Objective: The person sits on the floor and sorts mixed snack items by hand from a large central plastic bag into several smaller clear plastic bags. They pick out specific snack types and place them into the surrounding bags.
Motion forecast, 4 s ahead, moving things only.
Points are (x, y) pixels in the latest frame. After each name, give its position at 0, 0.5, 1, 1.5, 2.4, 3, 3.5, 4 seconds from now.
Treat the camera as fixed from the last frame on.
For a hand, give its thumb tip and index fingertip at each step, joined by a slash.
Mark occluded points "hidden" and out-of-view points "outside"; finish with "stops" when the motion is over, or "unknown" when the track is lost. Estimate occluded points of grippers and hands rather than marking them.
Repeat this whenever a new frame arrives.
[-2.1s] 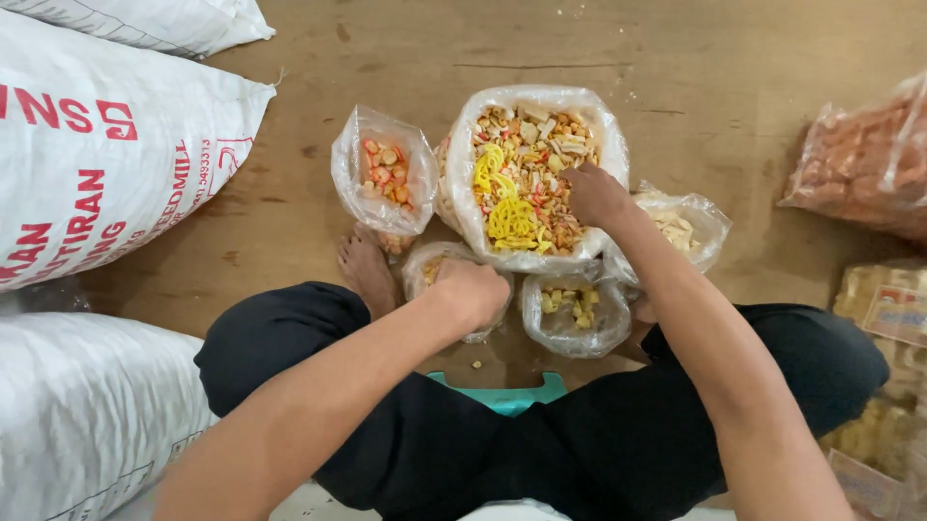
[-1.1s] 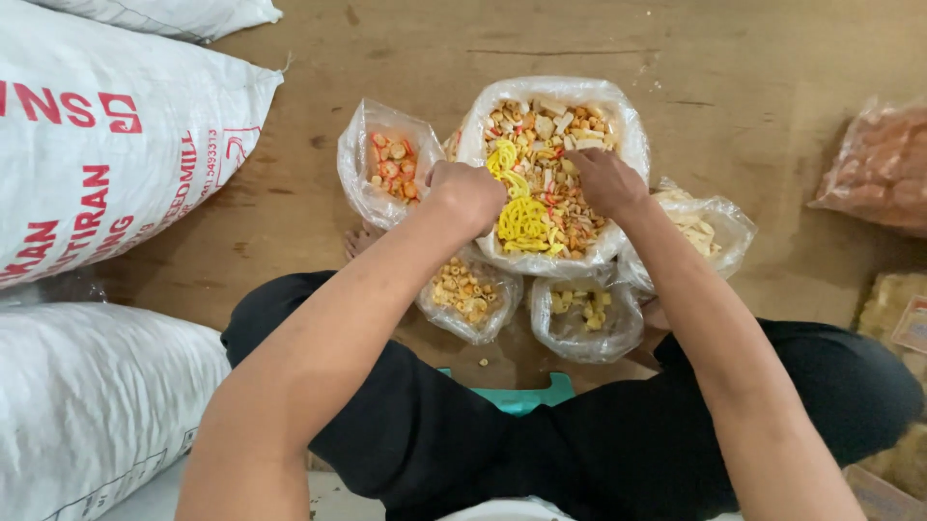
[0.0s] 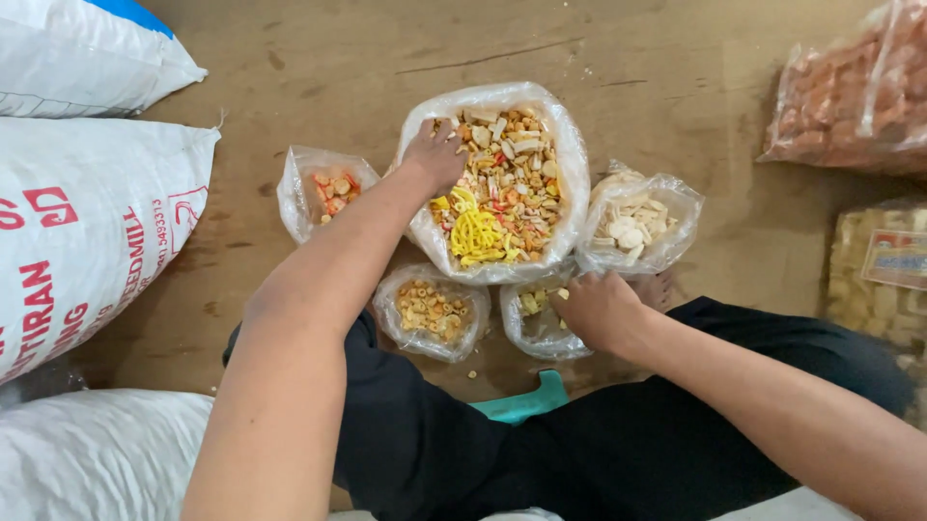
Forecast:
yellow lattice cracker: (474, 233) (474, 233) (474, 233) (474, 233) (462, 236) (540, 201) (504, 128) (504, 128)
left hand: (457, 174)/(463, 159) (479, 180)/(466, 175) (507, 174)/(516, 177) (536, 204)/(503, 174) (412, 209)/(405, 188) (420, 213)/(410, 185) (423, 213)/(410, 192) (441, 199)/(443, 173)
right hand: (579, 314)/(567, 306) (532, 289)/(526, 285) (560, 209)/(557, 186) (547, 246)/(551, 230) (483, 240)/(471, 215) (563, 204)/(567, 186) (513, 183)/(514, 178) (461, 189)/(465, 188)

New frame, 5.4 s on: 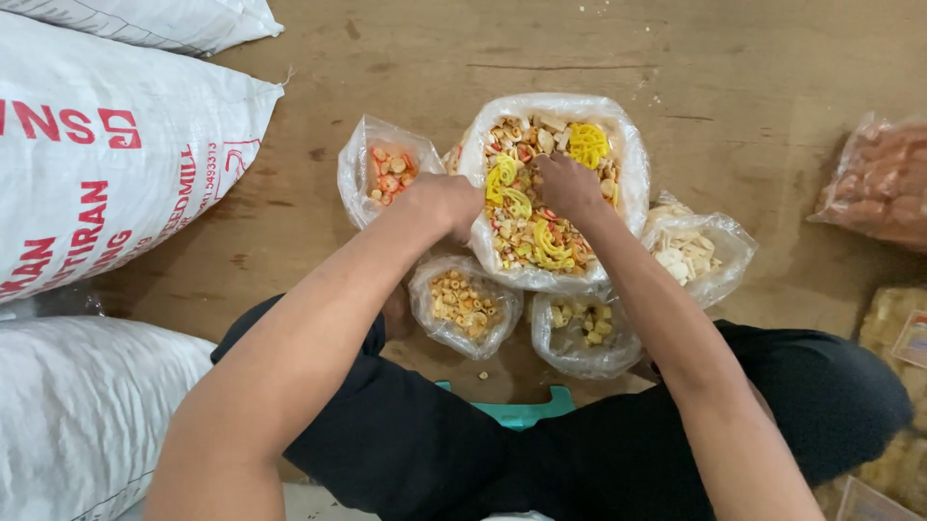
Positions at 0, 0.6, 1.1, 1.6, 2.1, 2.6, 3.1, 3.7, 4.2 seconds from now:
left hand: (464, 241)/(466, 222) (500, 201)/(497, 197) (457, 282)/(467, 252) (468, 218)/(477, 204) (509, 213)/(506, 201) (468, 255)/(477, 241) (481, 242)/(490, 233) (483, 221)/(489, 209) (517, 191)/(513, 176)
right hand: (542, 188)/(539, 169) (519, 194)/(506, 162) (526, 171)/(515, 154) (528, 180)/(529, 151) (542, 191)/(536, 164) (568, 184)/(563, 182) (568, 183)/(572, 187) (565, 183)/(569, 182) (537, 175)/(539, 186)

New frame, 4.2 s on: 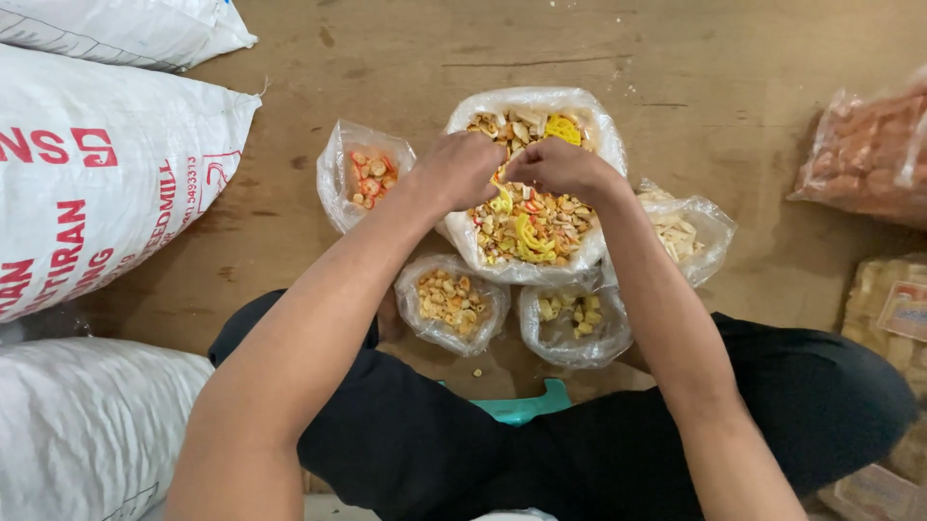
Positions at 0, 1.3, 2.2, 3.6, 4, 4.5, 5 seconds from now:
left hand: (492, 190)/(488, 175) (463, 255)/(465, 243) (485, 254)/(488, 240) (468, 233)/(474, 235) (463, 235)/(468, 235) stops
right hand: (511, 173)/(514, 183) (493, 238)/(487, 224) (546, 223)/(548, 207) (562, 208)/(544, 203) (544, 227)/(532, 221) (534, 215)/(535, 216) (536, 202)/(537, 201)

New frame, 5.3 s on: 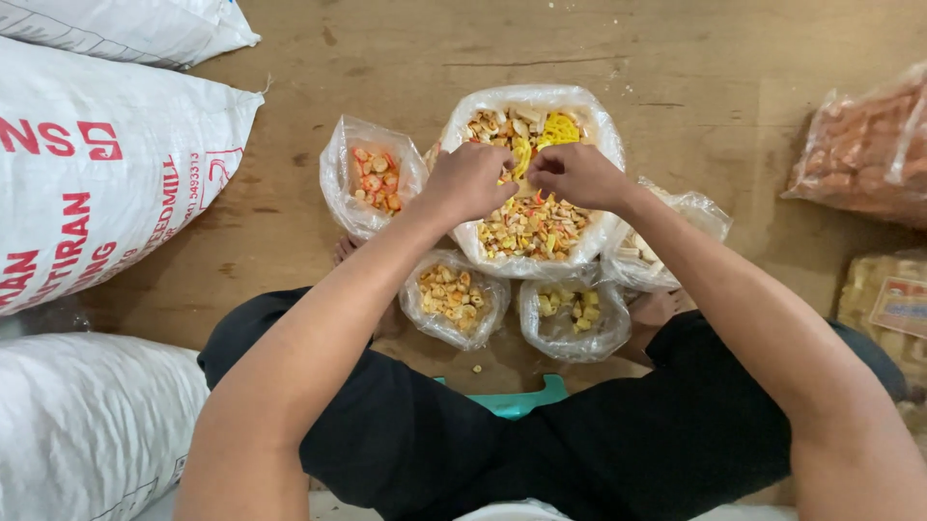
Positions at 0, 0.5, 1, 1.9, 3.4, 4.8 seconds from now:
left hand: (514, 185)/(510, 170) (539, 178)/(536, 171) (511, 241)/(509, 237) (490, 263)/(487, 248) (537, 186)/(524, 191) (517, 218)/(520, 222)
right hand: (534, 176)/(533, 180) (555, 174)/(554, 156) (540, 197)/(540, 184) (512, 232)/(525, 219) (525, 200)/(534, 167) (546, 161)/(545, 155)

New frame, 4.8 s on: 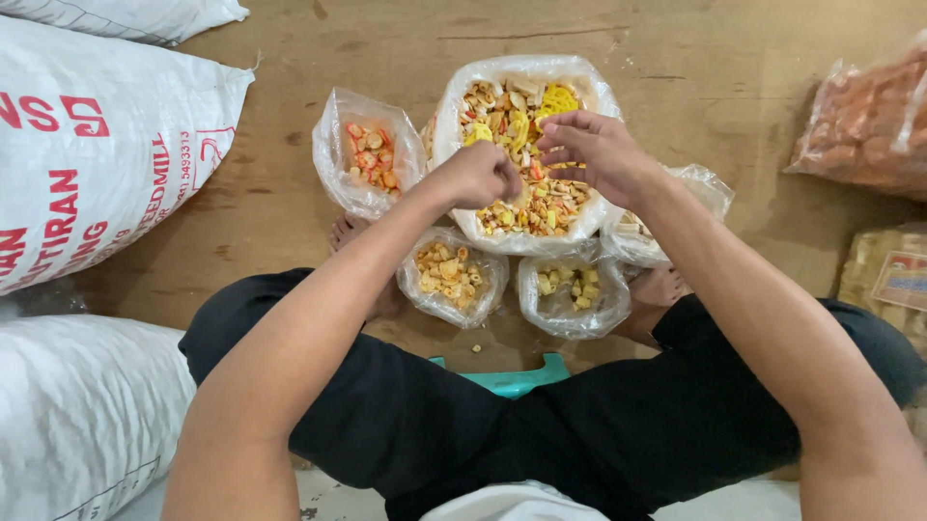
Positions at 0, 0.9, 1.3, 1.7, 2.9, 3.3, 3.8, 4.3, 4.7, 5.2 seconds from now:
left hand: (513, 194)/(517, 199) (479, 268)/(477, 246) (478, 238)/(476, 217) (478, 240)/(476, 221) (529, 162)/(529, 159) (530, 149)/(532, 150) (543, 145)/(541, 162) (509, 181)/(492, 195) (462, 274)/(466, 268) (475, 258)/(476, 244)
right hand: (543, 132)/(542, 127) (501, 215)/(497, 210) (501, 216)/(509, 214) (501, 218)/(509, 213) (539, 167)/(544, 138) (537, 169)/(535, 119) (534, 159)/(540, 142) (541, 164)/(540, 132) (540, 194)/(532, 176) (537, 175)/(529, 171)

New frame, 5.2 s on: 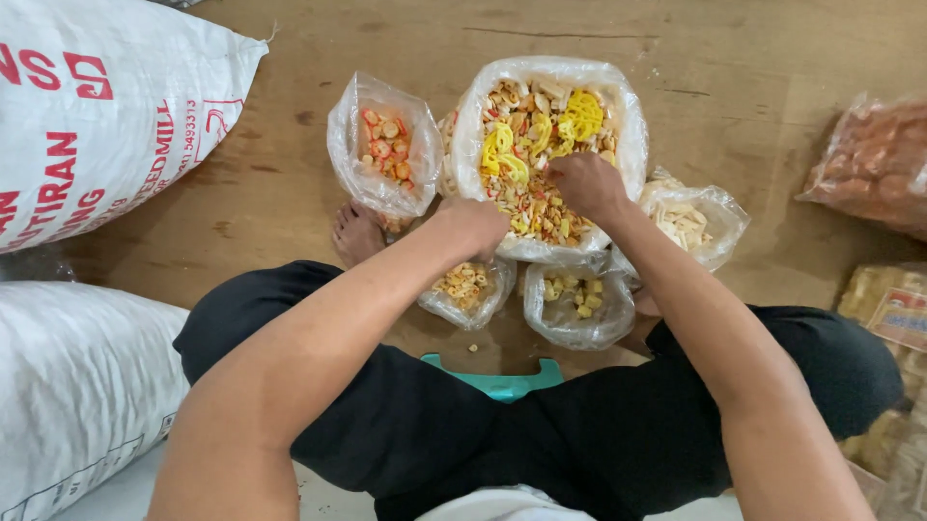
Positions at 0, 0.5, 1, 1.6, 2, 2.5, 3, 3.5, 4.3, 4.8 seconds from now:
small orange snack ring: hidden (538, 160) (568, 163) hidden hidden hidden hidden hidden hidden hidden
left hand: (484, 260)/(485, 245) (535, 181)/(531, 158) (550, 184)/(549, 173) (523, 148)/(535, 149) (431, 139)/(443, 139) (442, 172)/(438, 155) (456, 188)/(462, 177) (498, 176)/(497, 165) (575, 148)/(567, 143) (539, 170)/(538, 172)
right hand: (554, 181)/(545, 177) (548, 169)/(544, 150) (584, 171)/(579, 154) (533, 253)/(523, 229) (555, 215)/(546, 197) (590, 190)/(576, 178) (562, 198)/(561, 188) (555, 174)/(559, 164) (564, 158)/(573, 146) (578, 129)/(572, 144)

